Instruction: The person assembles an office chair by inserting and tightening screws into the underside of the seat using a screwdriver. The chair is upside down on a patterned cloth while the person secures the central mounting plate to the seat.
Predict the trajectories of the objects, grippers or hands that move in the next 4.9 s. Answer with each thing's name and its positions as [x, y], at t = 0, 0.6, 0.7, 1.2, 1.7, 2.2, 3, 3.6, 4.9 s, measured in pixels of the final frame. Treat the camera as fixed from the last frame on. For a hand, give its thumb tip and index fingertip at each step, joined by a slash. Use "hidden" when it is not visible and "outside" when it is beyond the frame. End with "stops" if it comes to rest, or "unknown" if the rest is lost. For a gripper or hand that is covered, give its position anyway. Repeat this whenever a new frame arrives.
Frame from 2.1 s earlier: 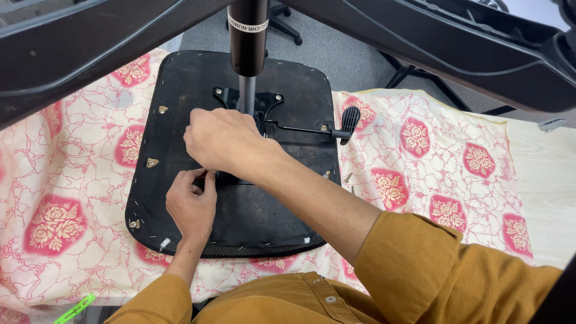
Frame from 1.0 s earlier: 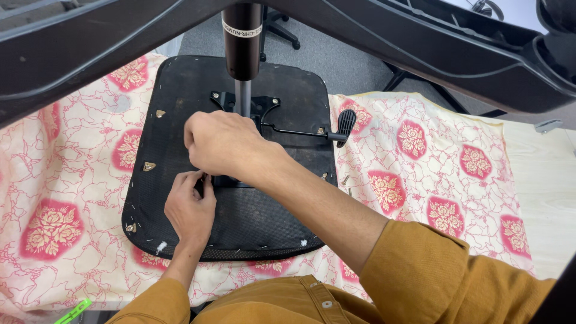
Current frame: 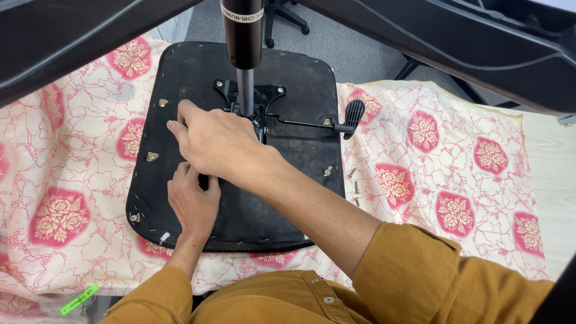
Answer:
right hand: [174, 127]/[188, 131] [178, 123]/[193, 125] [179, 122]/[193, 125] [183, 124]/[196, 123] [187, 123]/[192, 122] [171, 135]/[190, 134] [174, 135]/[192, 136] [196, 134]/[195, 133] [198, 135]/[199, 131]

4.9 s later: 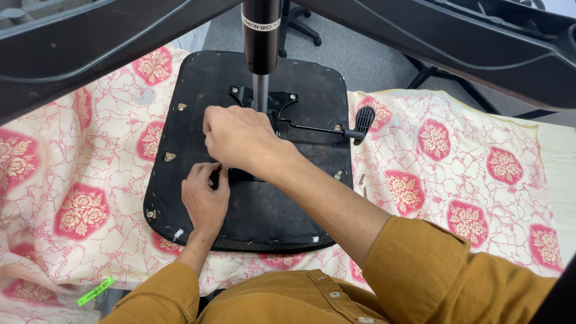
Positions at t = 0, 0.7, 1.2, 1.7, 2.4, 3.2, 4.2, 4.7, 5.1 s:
black-handled screwdriver: hidden hidden [204, 130] [222, 158] [220, 152] [216, 147] [211, 138] [208, 133] [215, 144]
right hand: [213, 135]/[214, 132] [212, 140]/[214, 144] [180, 125]/[214, 130] [218, 133]/[225, 134] [202, 137]/[214, 125] [195, 126]/[220, 138] [200, 135]/[215, 138] [190, 129]/[219, 137] [215, 140]/[220, 135]

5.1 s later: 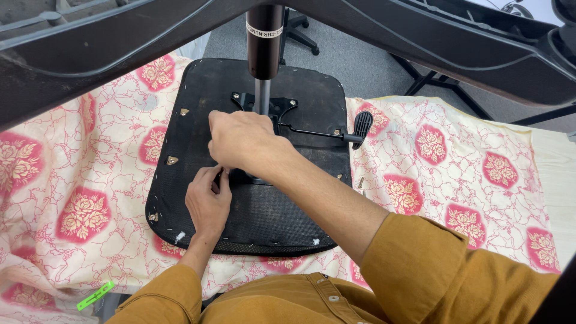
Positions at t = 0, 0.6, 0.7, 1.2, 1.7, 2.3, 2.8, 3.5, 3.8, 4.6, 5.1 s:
black-handled screwdriver: [218, 146] [226, 161] [224, 160] [228, 156] [227, 154] [224, 152] [223, 159] [220, 161] [217, 154] [186, 133] [205, 136]
right hand: [217, 142]/[222, 137] [235, 148]/[231, 149] [228, 147]/[222, 141] [229, 134]/[241, 150] [211, 129]/[236, 148] [200, 128]/[216, 123] [227, 148]/[217, 149] [223, 146]/[215, 141] [198, 124]/[220, 132] [190, 126]/[206, 110] [197, 138]/[198, 127]

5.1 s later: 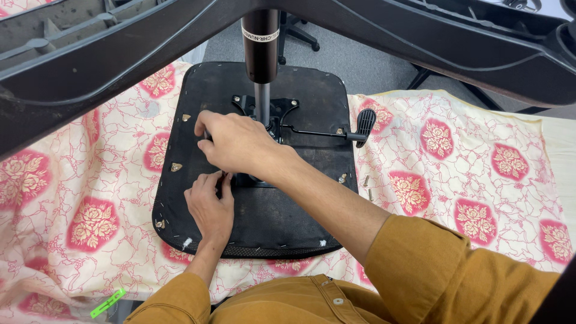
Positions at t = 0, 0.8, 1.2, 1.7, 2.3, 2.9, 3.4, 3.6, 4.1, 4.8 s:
right hand: [202, 143]/[202, 132] [198, 150]/[207, 153] [205, 136]/[222, 136] [200, 144]/[219, 152] [196, 139]/[220, 145] [196, 143]/[205, 134] [211, 153]/[219, 157] [201, 141]/[206, 143] [212, 150]/[220, 148] [213, 142]/[222, 140]

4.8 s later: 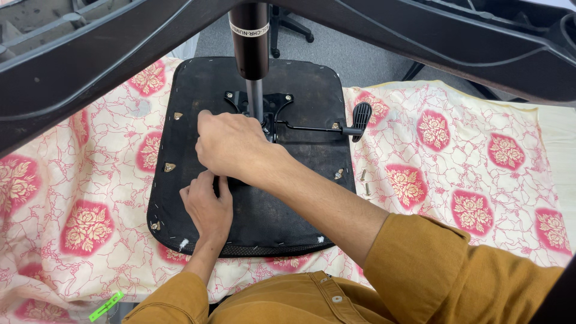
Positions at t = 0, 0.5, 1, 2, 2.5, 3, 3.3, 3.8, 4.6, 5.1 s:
left hand: [223, 175]/[219, 174] [224, 175]/[220, 175] [225, 178]/[220, 174] [222, 179]/[217, 176] [229, 187]/[220, 181] [224, 186]/[217, 180] [224, 184]/[217, 176] [231, 177]/[221, 168] [232, 177]/[218, 171] [224, 183]/[216, 175]
right hand: [205, 140]/[214, 138] [196, 150]/[196, 137] [199, 142]/[192, 128] [197, 142]/[200, 130] [201, 151]/[198, 142] [196, 161]/[204, 147] [199, 161]/[205, 148] [169, 152]/[180, 154] [173, 142]/[182, 148] [185, 146]/[189, 149]

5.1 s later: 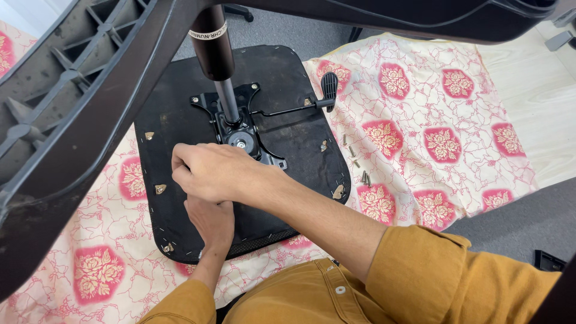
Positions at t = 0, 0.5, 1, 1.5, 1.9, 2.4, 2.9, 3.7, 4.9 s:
black-handled screwdriver: hidden hidden [200, 147] [208, 149] [275, 139] [296, 135] [303, 138] [341, 111] [303, 80]
silver screw: hidden hidden hidden [233, 193] [254, 191] hidden hidden hidden hidden
left hand: [224, 193]/[214, 188] [229, 173]/[214, 171] [224, 180]/[206, 172] [228, 196]/[223, 182] [249, 176]/[257, 173] [335, 167]/[337, 172] [334, 175]/[339, 176] [331, 162]/[323, 158] [245, 60]/[203, 30]
right hand: [182, 171]/[185, 172] [195, 160]/[194, 143] [198, 138]/[194, 126] [190, 119]/[206, 129] [268, 88]/[271, 100] [296, 77]/[298, 91] [318, 60]/[302, 96] [356, 60]/[339, 88] [317, 49]/[318, 67]

